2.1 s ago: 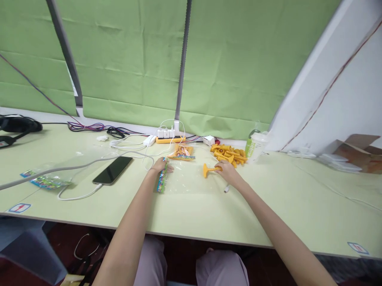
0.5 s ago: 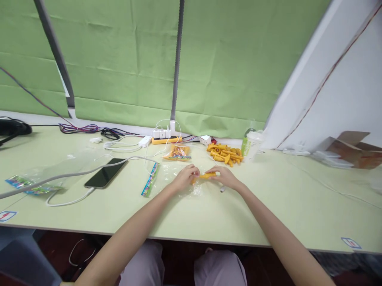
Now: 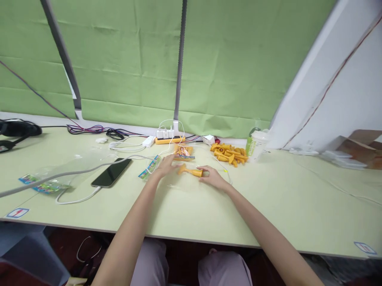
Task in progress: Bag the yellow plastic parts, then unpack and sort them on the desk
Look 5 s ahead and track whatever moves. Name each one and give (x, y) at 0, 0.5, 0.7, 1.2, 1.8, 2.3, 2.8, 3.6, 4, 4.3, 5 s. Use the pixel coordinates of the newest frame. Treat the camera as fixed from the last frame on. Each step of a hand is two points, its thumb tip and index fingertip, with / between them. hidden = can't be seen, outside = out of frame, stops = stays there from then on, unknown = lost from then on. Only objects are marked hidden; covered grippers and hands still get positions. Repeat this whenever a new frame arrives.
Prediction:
clear plastic bag with colorful header: (172, 174) (170, 176) (170, 175) (176, 176) (181, 178) (182, 180) (184, 180) (187, 180) stops
yellow plastic part: (191, 171) (190, 169) (192, 171) (188, 170) (181, 170) (183, 174) (183, 171) stops
yellow plastic part: hidden hidden hidden hidden hidden hidden hidden hidden (236, 157) (233, 157) (223, 182)
left hand: (182, 165)/(182, 158) (193, 178)/(191, 165) (193, 173)/(196, 167) (178, 167)/(177, 160) (201, 178)/(198, 168) (173, 163)/(172, 157) (174, 167)/(166, 160) (174, 169)/(168, 161) (174, 171)/(171, 159) stops
right hand: (199, 178)/(196, 169) (196, 173)/(194, 166) (194, 175)/(192, 169) (193, 176)/(193, 170) (194, 177)/(193, 171) (193, 178)/(193, 171) (193, 176)/(193, 170) (227, 159)/(226, 158) (230, 160)/(233, 162) (231, 154)/(231, 155) (211, 174)/(212, 172)

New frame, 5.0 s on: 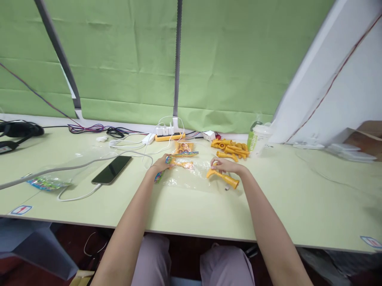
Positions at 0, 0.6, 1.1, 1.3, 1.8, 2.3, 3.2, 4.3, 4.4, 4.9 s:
yellow plastic part: (224, 177) (212, 181) (203, 175) (194, 174) (182, 175) (176, 180) (177, 179) (179, 171) stops
left hand: (174, 165)/(171, 156) (174, 165)/(170, 156) (174, 165)/(170, 156) (173, 162)/(170, 157) (172, 163)/(170, 158) (172, 164)/(170, 159) (174, 169)/(170, 157) (168, 168)/(166, 167) (170, 167)/(169, 167) (173, 161)/(170, 163)
right hand: (211, 170)/(213, 168) (208, 168)/(208, 163) (216, 180)/(212, 176) (207, 175)/(202, 171) (192, 183)/(190, 175) (190, 187)/(184, 178) (193, 173)/(191, 166) (191, 174)/(194, 180) (190, 174)/(193, 180) (186, 178)/(187, 180)

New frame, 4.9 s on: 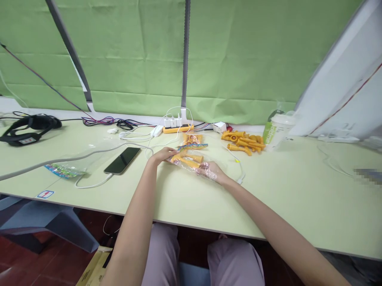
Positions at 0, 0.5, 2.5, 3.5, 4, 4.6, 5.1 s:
yellow plastic part: (186, 162) (182, 168) (182, 171) stops
yellow plastic part: (239, 148) (239, 148) (239, 148) (211, 163) (196, 164) (191, 163) (191, 163)
left hand: (182, 153)/(178, 155) (174, 157)/(172, 155) (177, 158)/(171, 156) (177, 159)/(172, 156) (177, 158)/(173, 155) (180, 155)/(173, 155) (181, 157)/(175, 155)
right hand: (195, 171)/(196, 173) (194, 173)/(191, 167) (243, 151)/(241, 146) (214, 164)/(212, 165) (199, 165)/(198, 163) (205, 169)/(204, 168) (240, 146)/(238, 143)

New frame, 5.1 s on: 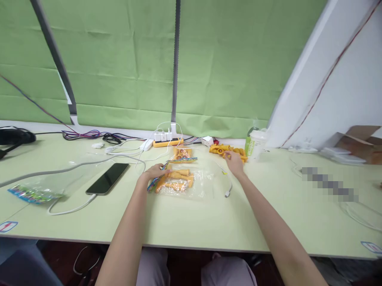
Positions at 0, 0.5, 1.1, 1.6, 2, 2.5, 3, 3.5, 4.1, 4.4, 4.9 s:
yellow plastic part: hidden hidden (235, 157) (233, 163) (231, 167) (199, 180) (195, 182) (184, 185) stops
right hand: (226, 159)/(224, 156) (234, 155)/(232, 153) (235, 159)/(231, 157) (241, 156)/(240, 154) (241, 163)/(239, 163) (207, 176)/(209, 173) (202, 177)/(204, 174) (193, 181)/(193, 179) (193, 198)/(193, 185) (190, 198)/(193, 185) (198, 189)/(195, 187)

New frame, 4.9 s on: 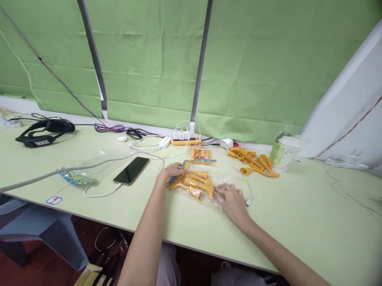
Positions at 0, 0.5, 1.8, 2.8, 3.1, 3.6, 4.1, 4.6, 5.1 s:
clear plastic bag with colorful header: (195, 187) (197, 187) (198, 188) (197, 186) (198, 188) (195, 187) (204, 206) (207, 203) (209, 202)
yellow plastic part: (250, 170) (248, 169) (219, 187) (206, 185) hidden hidden hidden hidden hidden
left hand: (189, 171)/(182, 170) (189, 169)/(182, 169) (189, 170)/(183, 169) (196, 171)/(195, 160) (197, 174)/(198, 167) (193, 176)/(194, 170) unknown
right hand: (217, 193)/(212, 190) (246, 172)/(238, 165) (220, 188)/(220, 187) (205, 181)/(202, 177) (227, 181)/(223, 183) (223, 206)/(220, 207) (230, 175)/(227, 169) (226, 179)/(224, 177) (228, 179)/(227, 182)

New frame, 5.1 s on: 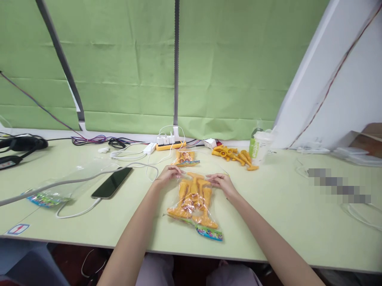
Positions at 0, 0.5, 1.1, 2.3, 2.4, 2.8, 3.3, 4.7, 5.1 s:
clear plastic bag with colorful header: (194, 203) (192, 204) (181, 193) (214, 174) (212, 170) (204, 166) (194, 158) stops
filled bag of yellow parts: (186, 158) (186, 158) (186, 158) (182, 158) (182, 156) (178, 156) (173, 155) stops
clear plastic bag with colorful header: (60, 188) (60, 188) (60, 188) (60, 188) (60, 188) (60, 188) (60, 188) (65, 181) (124, 211)
left hand: (181, 173)/(180, 174) (183, 174)/(181, 174) (171, 169)/(170, 165) (197, 153)/(200, 145) (197, 151)/(199, 141) (185, 163)/(194, 156) (186, 165)/(195, 160) (73, 179)/(76, 180) (114, 221)/(115, 222)
right hand: (211, 177)/(210, 180) (207, 181)/(206, 178) (193, 171)/(192, 166) (218, 156)/(216, 154) (218, 155)/(215, 153) (212, 153)/(207, 150) (200, 148)/(198, 145) (202, 178)/(197, 175) (202, 179)/(197, 175)

